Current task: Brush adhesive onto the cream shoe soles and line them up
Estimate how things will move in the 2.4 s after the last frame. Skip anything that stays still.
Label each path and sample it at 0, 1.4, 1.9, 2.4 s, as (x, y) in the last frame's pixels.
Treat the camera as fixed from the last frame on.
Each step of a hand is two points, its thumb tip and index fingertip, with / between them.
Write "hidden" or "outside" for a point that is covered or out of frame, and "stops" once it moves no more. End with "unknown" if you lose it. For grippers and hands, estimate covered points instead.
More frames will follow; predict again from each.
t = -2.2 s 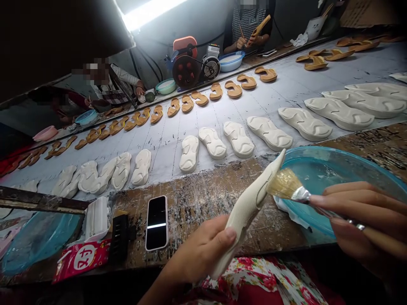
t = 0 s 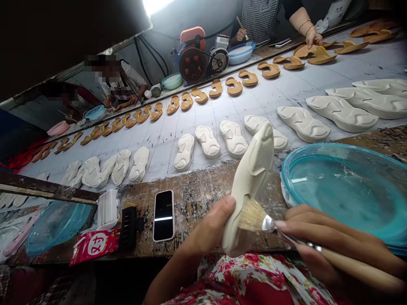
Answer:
wooden-handled brush: (305, 243) hidden (353, 217) (331, 267)
cream shoe sole: (249, 188) (238, 205) (278, 208) (279, 183)
left hand: (233, 194)/(255, 203) (229, 184)/(253, 183) (254, 193)/(284, 216) (272, 192)/(281, 184)

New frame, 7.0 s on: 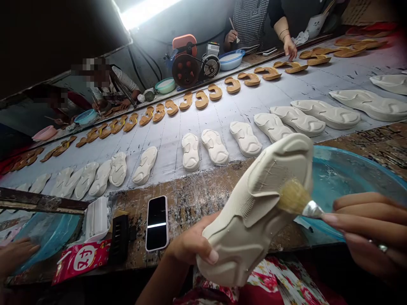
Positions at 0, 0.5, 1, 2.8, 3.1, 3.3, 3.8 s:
wooden-handled brush: hidden (362, 204) (338, 228) (378, 185) (372, 201) (375, 196) (367, 236)
cream shoe sole: (258, 210) (233, 187) (243, 185) (231, 207) (254, 201) (270, 200) (281, 184)
left hand: (218, 263)/(246, 225) (214, 185)/(241, 188) (226, 187)/(247, 189) (226, 191)/(250, 192) (237, 185)/(266, 194) (246, 187)/(276, 204) (271, 194)/(282, 197)

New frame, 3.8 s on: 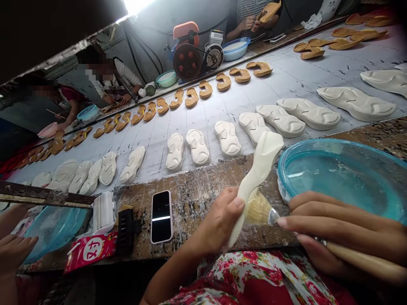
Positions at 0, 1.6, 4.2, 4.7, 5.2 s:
wooden-handled brush: (312, 239) (329, 227) hidden outside outside
cream shoe sole: (253, 186) (262, 178) (157, 153) stops
cream shoe sole: (198, 147) (198, 147) (294, 175) (302, 179) (311, 183)
left hand: (241, 196)/(255, 198) (227, 171)/(262, 164) (280, 194)/(283, 201) unknown
right hand: (296, 232)/(282, 231) (308, 230)/(295, 220) unknown

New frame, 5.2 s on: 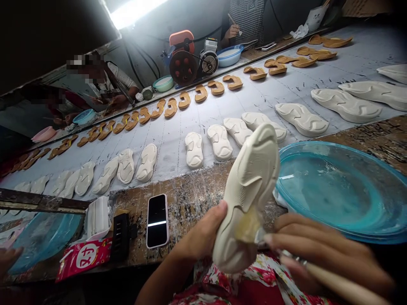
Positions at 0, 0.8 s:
cream shoe sole: (248, 197) (240, 188)
left hand: (223, 201)/(248, 203) (223, 187)/(245, 188)

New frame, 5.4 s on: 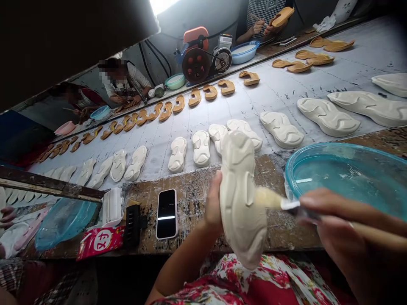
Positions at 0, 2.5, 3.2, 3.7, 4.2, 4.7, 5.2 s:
cream shoe sole: (242, 199) (154, 158) stops
cream shoe sole: (201, 147) (293, 191) (308, 205) (261, 188) (281, 181) (339, 174) (333, 152)
left hand: (218, 171)/(252, 174) (269, 207)/(284, 221) (262, 202)/(282, 225) (242, 181)/(271, 185) (258, 181)/(279, 183) (299, 194)/(316, 214) (311, 176)/(327, 193)

